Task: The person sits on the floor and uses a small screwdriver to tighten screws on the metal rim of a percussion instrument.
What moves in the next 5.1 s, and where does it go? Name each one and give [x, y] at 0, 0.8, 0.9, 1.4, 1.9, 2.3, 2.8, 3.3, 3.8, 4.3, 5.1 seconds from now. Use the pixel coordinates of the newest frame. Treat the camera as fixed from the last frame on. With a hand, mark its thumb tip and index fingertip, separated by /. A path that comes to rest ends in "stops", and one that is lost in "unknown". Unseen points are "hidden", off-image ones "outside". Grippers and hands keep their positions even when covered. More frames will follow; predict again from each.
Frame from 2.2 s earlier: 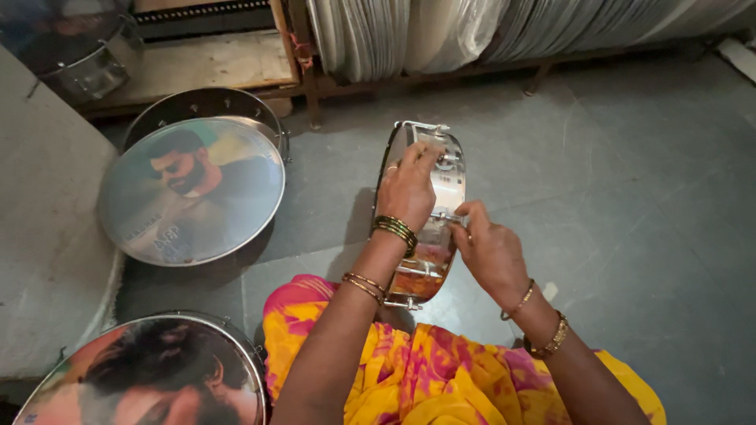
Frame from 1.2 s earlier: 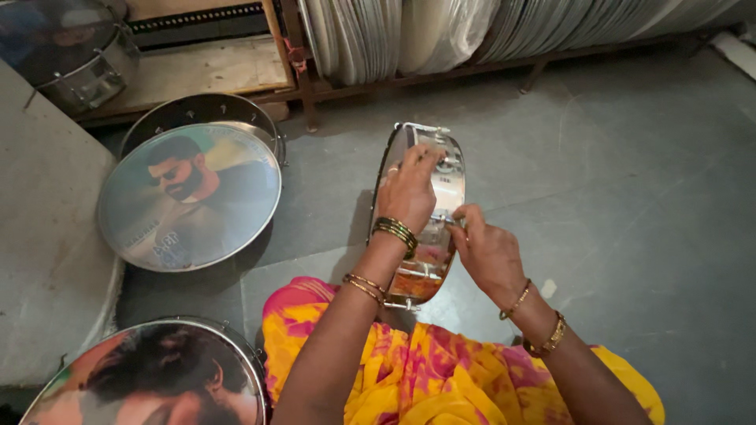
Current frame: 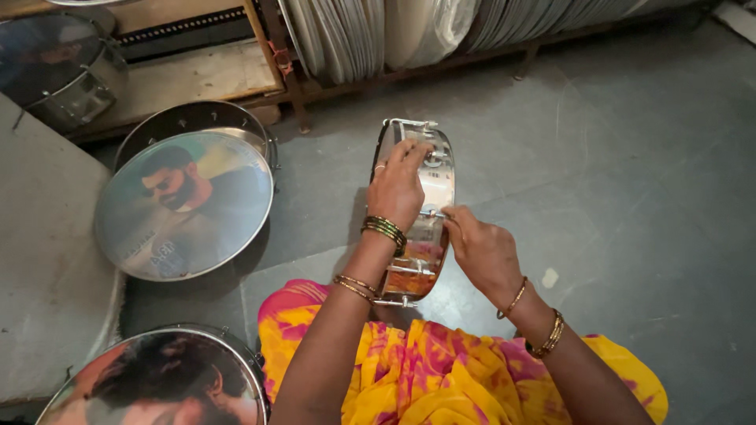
steel drum with rim hooks: [416, 213] [414, 212] [415, 215] [406, 212] [404, 211] [406, 216] [407, 214] [398, 212] [397, 205] [429, 211] [439, 219]
small metal wrench: hidden hidden hidden hidden hidden hidden hidden hidden [437, 294] [470, 294] [485, 295]
metal hook bolt: [426, 213] [426, 213] [426, 213] [426, 213] [426, 213] [386, 228] [437, 260] [463, 277] stops
small metal nut: [444, 214] [446, 214] [448, 215] [473, 234] [495, 247] stops
left hand: [411, 170]/[429, 148] [407, 171]/[425, 147] [408, 171]/[425, 148] [393, 170]/[410, 146] [395, 167]/[408, 141] [403, 176]/[415, 147] [418, 184]/[415, 149] [401, 155]/[392, 151] [392, 161]/[389, 153] [448, 174]/[445, 168] [455, 173]/[455, 167]
right hand: [445, 224]/[449, 212] [443, 222]/[451, 214] [442, 222]/[449, 211] [469, 238]/[476, 232] [466, 242]/[466, 237] [408, 226]/[407, 216] [420, 243]/[421, 232] [466, 278]/[468, 271] [415, 300]/[422, 301] [445, 292]/[450, 285] [460, 277]/[472, 251]

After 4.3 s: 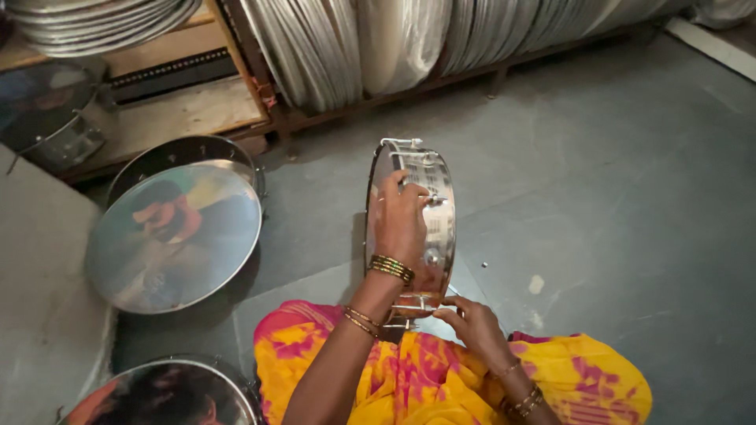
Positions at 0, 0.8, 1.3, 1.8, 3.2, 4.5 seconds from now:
steel drum with rim hooks: [412, 234] [422, 241] [434, 252] [436, 252] [434, 267] [435, 268]
small metal wrench: [461, 313] [474, 312] [498, 321] [499, 324] [467, 261] [468, 251]
small metal nut: hidden hidden [454, 237] [454, 237] [460, 270] [461, 273]
left hand: [425, 199]/[422, 193] [433, 197]/[433, 190] [434, 240]/[430, 233] [431, 210]/[430, 177] [436, 239]/[437, 203] [436, 242]/[436, 206]
right hand: [436, 313]/[441, 305] [448, 296]/[458, 269] [472, 323]/[479, 292] [490, 304]/[483, 294] [477, 246]/[469, 250] [460, 190]/[458, 198]

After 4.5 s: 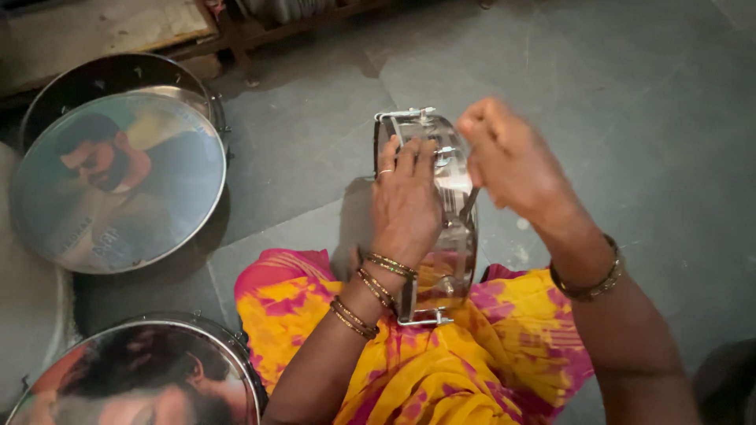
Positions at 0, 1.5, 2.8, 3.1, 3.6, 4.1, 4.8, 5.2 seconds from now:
steel drum with rim hooks: [428, 217] [436, 226] [435, 224] [431, 220] [436, 236] [434, 226] stops
small metal wrench: [471, 198] [497, 198] [496, 197] [469, 199] [477, 304] [482, 196] [473, 222] [501, 277]
small metal nut: [461, 223] [469, 240] [466, 238] [463, 239] [468, 244] [467, 241] [466, 244] [474, 240]
left hand: [429, 187]/[430, 143] [439, 199]/[448, 157] [431, 198]/[445, 157] [433, 197]/[445, 153] [430, 193]/[446, 155] [435, 200]/[446, 158] [431, 203]/[446, 161] [427, 198]/[442, 159]
right hand: [467, 121]/[462, 132] [489, 153]/[491, 153] [499, 169]/[496, 161] [457, 167]/[457, 168] [479, 348]/[481, 347] [473, 153]/[471, 158] [476, 201]/[478, 196] [519, 298]/[516, 316]

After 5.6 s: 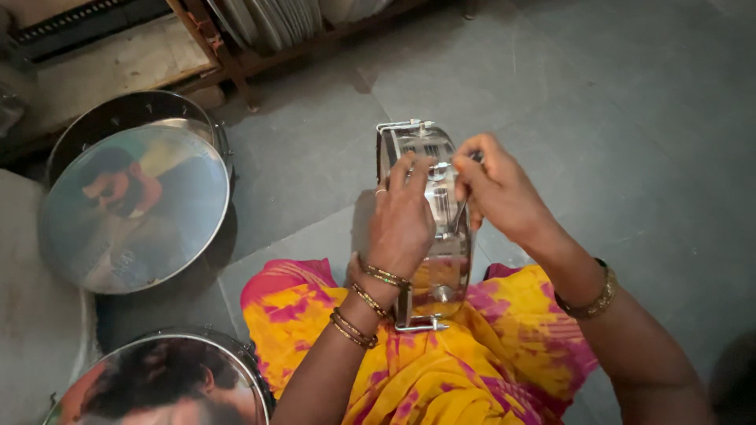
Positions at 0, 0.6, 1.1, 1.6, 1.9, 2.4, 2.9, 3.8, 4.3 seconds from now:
small metal wrench: [465, 198] [468, 276] [462, 199] [453, 218] [461, 258] hidden hidden hidden hidden
right hand: [456, 159]/[456, 163] [458, 311]/[456, 312] [455, 164]/[450, 160] [449, 192]/[451, 185] [465, 293]/[466, 290] [488, 224]/[477, 219] [455, 245]/[460, 232] stops

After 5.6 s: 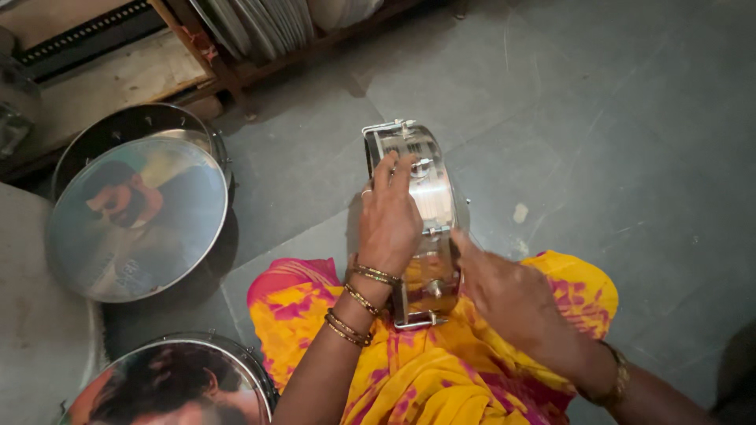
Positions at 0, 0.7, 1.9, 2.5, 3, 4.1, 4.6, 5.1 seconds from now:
steel drum with rim hooks: [416, 224] [420, 228] [420, 227] [421, 229] [421, 232] [410, 221] [404, 212] [415, 198]
small metal wrench: hidden hidden hidden hidden hidden [499, 229] [481, 235] [466, 241]
metal hook bolt: [431, 230] [431, 230] [431, 230] [416, 300] [437, 338] stops
small metal nut: [450, 229] [452, 240] hidden hidden [358, 170] [358, 170] hidden hidden
left hand: [404, 197]/[410, 157] [412, 207]/[419, 166] [410, 203]/[417, 162] [409, 205]/[422, 165] [415, 202]/[426, 165] [405, 198]/[403, 156] [384, 187]/[360, 159] [401, 220]/[376, 179]
right hand: [466, 274]/[458, 231] [451, 250]/[454, 232] [472, 262]/[474, 238] [447, 259]/[437, 241] [510, 197]/[496, 195] [488, 172]/[475, 170] [428, 248]/[421, 250] [439, 215]/[427, 217]

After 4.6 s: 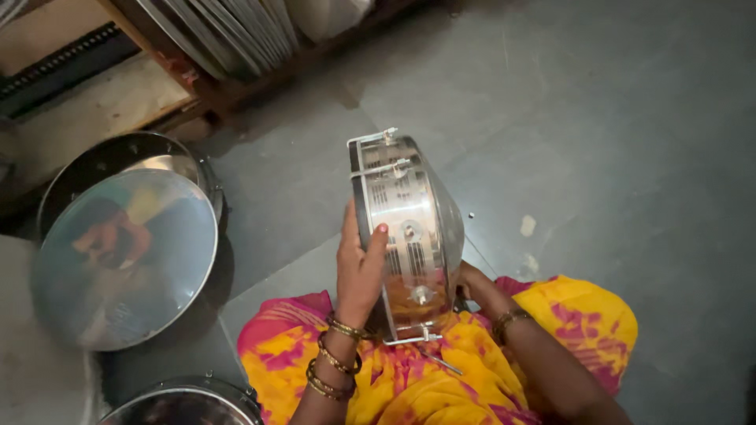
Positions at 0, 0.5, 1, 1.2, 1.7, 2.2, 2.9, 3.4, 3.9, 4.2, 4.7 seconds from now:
steel drum with rim hooks: [406, 238] [417, 225] [396, 227] [404, 234] [403, 248] [393, 253] [386, 258] [384, 262] [390, 267] stops
small metal wrench: [488, 263] [472, 267] [458, 270] [463, 276] [499, 243] [440, 243] [406, 249] [414, 296] [433, 311] [435, 262] [420, 243]
left hand: [382, 226]/[356, 194] [401, 260]/[373, 216] [377, 189]/[367, 151] [397, 207]/[378, 186] [407, 202]/[391, 165] [406, 217]/[390, 174] [372, 225]/[367, 189] [362, 229]/[368, 191] [367, 227]/[375, 190] [369, 235]/[379, 198] [378, 235]/[381, 198]
right hand: [432, 270]/[426, 271] [443, 237]/[432, 238] [446, 229]/[438, 219] [450, 232]/[440, 228] [548, 183]/[535, 173] [452, 174]/[436, 165] [393, 198]/[396, 208] [405, 320]/[412, 325] [434, 332]/[430, 337] [437, 224]/[438, 203] [393, 203]/[399, 204]

